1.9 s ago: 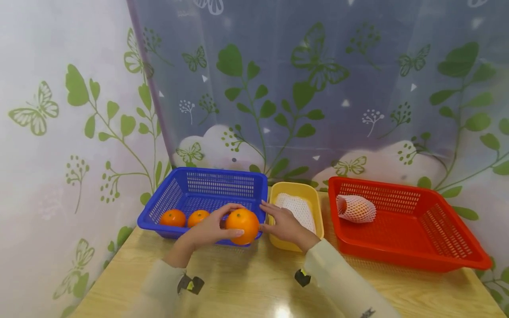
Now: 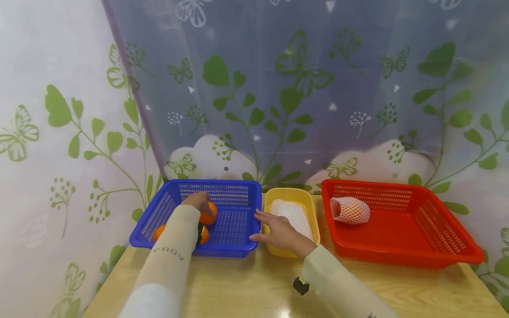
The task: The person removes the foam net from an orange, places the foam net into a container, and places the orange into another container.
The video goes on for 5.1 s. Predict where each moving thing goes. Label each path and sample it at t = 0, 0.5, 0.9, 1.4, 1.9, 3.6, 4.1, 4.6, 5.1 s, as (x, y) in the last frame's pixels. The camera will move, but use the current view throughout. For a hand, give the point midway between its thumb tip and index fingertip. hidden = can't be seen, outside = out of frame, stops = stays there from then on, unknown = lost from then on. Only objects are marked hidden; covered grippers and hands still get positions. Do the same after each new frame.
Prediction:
orange: (352, 211) (352, 211) (352, 211) (352, 211) (352, 211) (351, 212) (353, 216) (355, 219) (362, 219)
left hand: (213, 206) (214, 207) (215, 204) (223, 196) (257, 192) (335, 228) (333, 232) stops

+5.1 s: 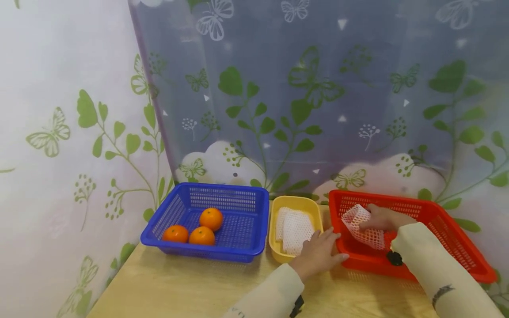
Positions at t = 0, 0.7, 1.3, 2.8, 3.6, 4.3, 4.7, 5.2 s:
orange: (369, 230) (364, 228) (344, 238) (288, 291) (288, 297) (291, 296) stops
white foam net: (363, 227) (364, 227) (343, 239) (288, 289) (289, 293) (291, 292) stops
left hand: (340, 241) (340, 231) (333, 223) (287, 282) (286, 276) (287, 274) (288, 277) (289, 278)
right hand: (357, 216) (360, 218) (339, 228) (291, 278) (293, 276) (295, 274) (294, 272) (290, 276)

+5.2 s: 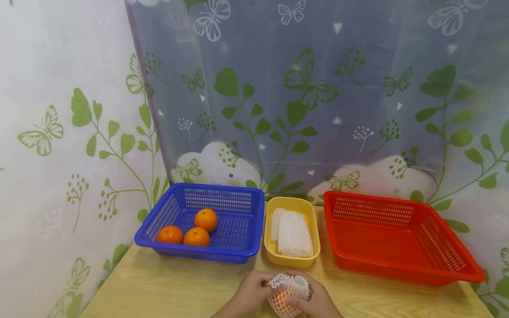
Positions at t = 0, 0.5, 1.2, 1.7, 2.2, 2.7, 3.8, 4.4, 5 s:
orange: (286, 299) (285, 298) (285, 298) (285, 296) (286, 295) (285, 291) stops
white foam net: (288, 292) (286, 292) (286, 292) (287, 287) (287, 286) (285, 281) (284, 275) stops
left hand: (283, 279) (280, 277) (279, 271) (283, 274) (282, 276) (275, 275) (278, 267) (282, 269) (278, 271)
right hand: (285, 277) (286, 276) (285, 273) (288, 269) (289, 268) (287, 271) (289, 269) stops

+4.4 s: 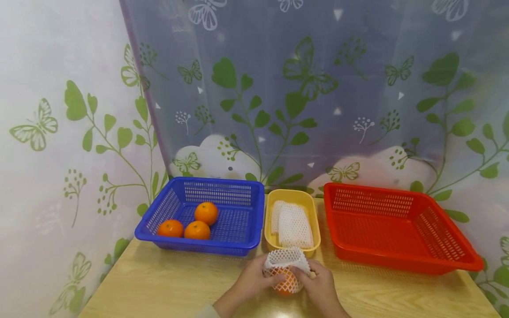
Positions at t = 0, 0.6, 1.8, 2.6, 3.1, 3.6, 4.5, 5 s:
left hand: (283, 262) (278, 263) (278, 260) (286, 264) (288, 271) (287, 272) (285, 266) (287, 268)

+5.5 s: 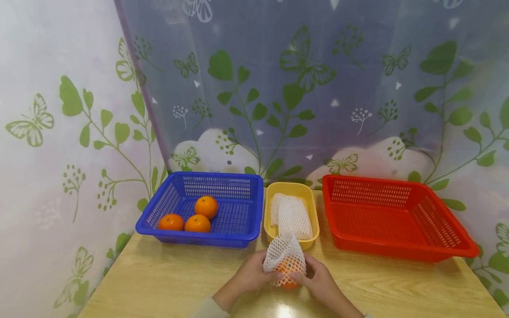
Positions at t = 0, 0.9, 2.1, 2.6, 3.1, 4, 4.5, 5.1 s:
white foam net: (285, 257) (280, 254) (280, 254) (283, 252) (283, 252) (287, 255) (291, 250) (295, 252)
right hand: (290, 257) (288, 257) (285, 257) (285, 257) (287, 257) (291, 256) (296, 250) (301, 248)

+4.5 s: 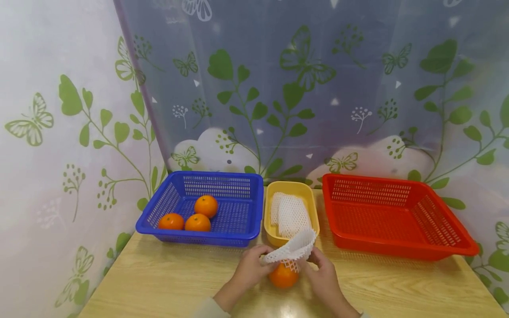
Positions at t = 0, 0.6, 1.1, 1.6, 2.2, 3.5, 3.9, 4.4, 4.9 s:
orange: (283, 273) (283, 272) (283, 271) (283, 272) (283, 273) (283, 276) (284, 277) (281, 279) (269, 288)
white foam net: (291, 249) (295, 251) (301, 218) (289, 212) (287, 215) (289, 214) stops
left hand: (276, 256) (285, 262) (286, 262) (286, 263) (287, 265) (285, 268) (287, 267) (284, 272) (271, 275)
right hand: (296, 249) (301, 247) (304, 219) (301, 206) (293, 206) (273, 210) (270, 205) (255, 214) (255, 213)

